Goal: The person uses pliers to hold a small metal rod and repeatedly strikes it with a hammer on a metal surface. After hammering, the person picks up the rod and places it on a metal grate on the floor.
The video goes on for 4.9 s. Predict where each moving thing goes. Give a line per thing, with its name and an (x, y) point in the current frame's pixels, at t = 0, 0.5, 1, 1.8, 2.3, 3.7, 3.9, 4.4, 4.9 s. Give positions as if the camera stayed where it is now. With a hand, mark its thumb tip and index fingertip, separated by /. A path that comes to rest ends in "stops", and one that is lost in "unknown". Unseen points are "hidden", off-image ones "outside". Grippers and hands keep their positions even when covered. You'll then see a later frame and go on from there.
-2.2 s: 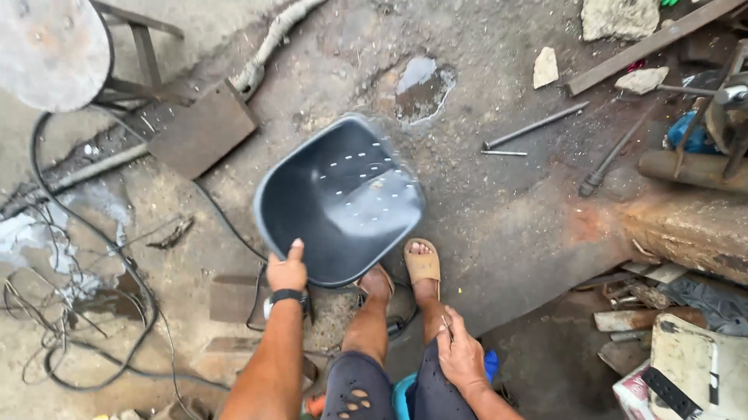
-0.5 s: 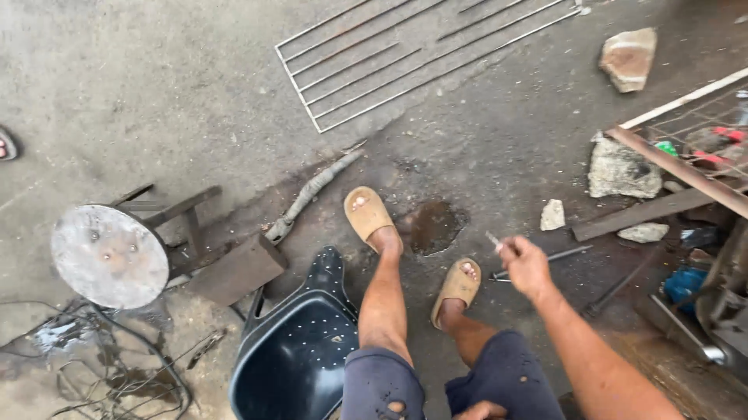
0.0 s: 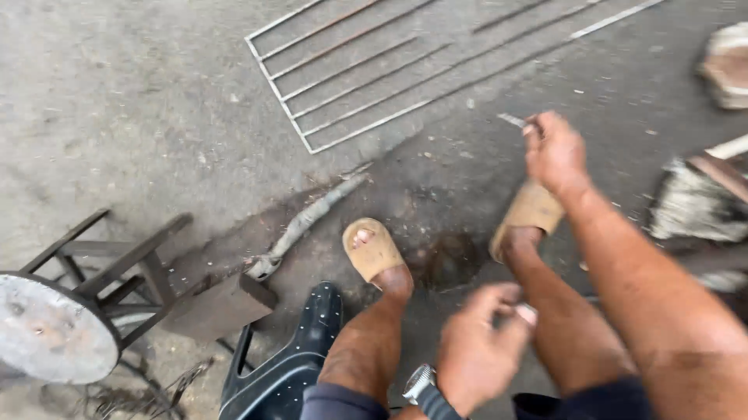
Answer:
short thin metal rod: (518, 123) (477, 41) (473, 37) (467, 34) (466, 34) (471, 34) (471, 34) (503, 13) (629, 165)
left hand: (522, 312)/(517, 287) (468, 231)/(466, 194) (457, 241)/(466, 207) (456, 238)/(472, 217) (455, 238)/(473, 220) (459, 242)/(477, 220) (461, 240)/(479, 221) (459, 242)/(475, 223) (461, 237)/(464, 212)
right hand: (531, 125)/(528, 120) (491, 36)/(488, 31) (485, 34)/(482, 26) (476, 30)/(475, 24) (473, 31)/(471, 24) (489, 33)/(490, 25) (489, 32)/(494, 27) (529, 14)/(524, 8) (638, 212)/(618, 203)

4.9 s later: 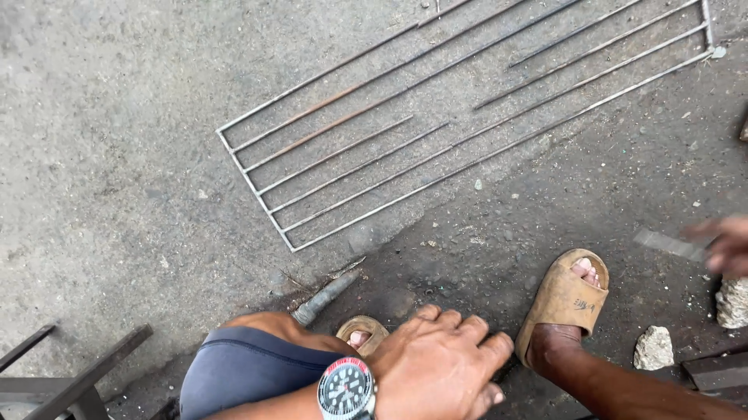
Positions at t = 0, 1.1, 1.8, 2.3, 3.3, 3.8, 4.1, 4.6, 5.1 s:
short thin metal rod: (674, 245) (585, 372) (580, 370) (575, 368) (567, 367) (564, 365) (563, 359) (595, 285) (596, 265)
left hand: (497, 395)/(494, 348) (408, 36)/(411, 16) (409, 23)/(398, 23) (403, 24)/(400, 23) (395, 35)/(398, 17) (421, 70)/(417, 54) (495, 355)/(500, 344) outside/(531, 397) outside/(510, 406)
right hand: (702, 304)/(671, 291) (615, 379)/(595, 385) (613, 383)/(596, 385) (603, 379)/(595, 380) (593, 373)/(592, 374) (595, 368)/(589, 370) (600, 360)/(587, 364) (596, 280)/(583, 287) (620, 271)/(598, 269)

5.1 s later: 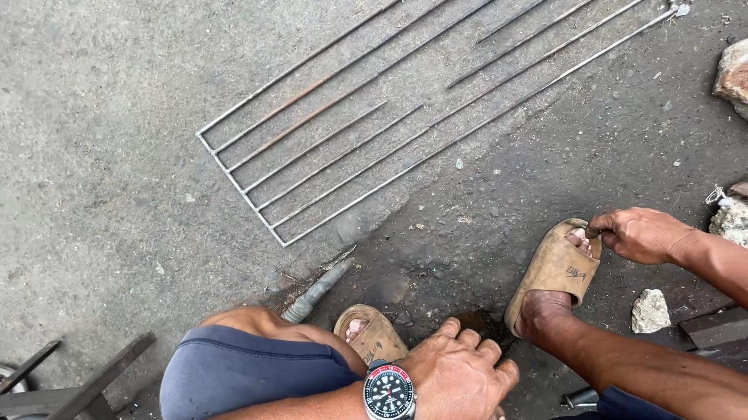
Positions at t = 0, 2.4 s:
short thin metal rod: (584, 232) (574, 205)
left hand: (506, 417)/(501, 371) outside
right hand: (607, 235)/(587, 236) (595, 216)/(583, 216)

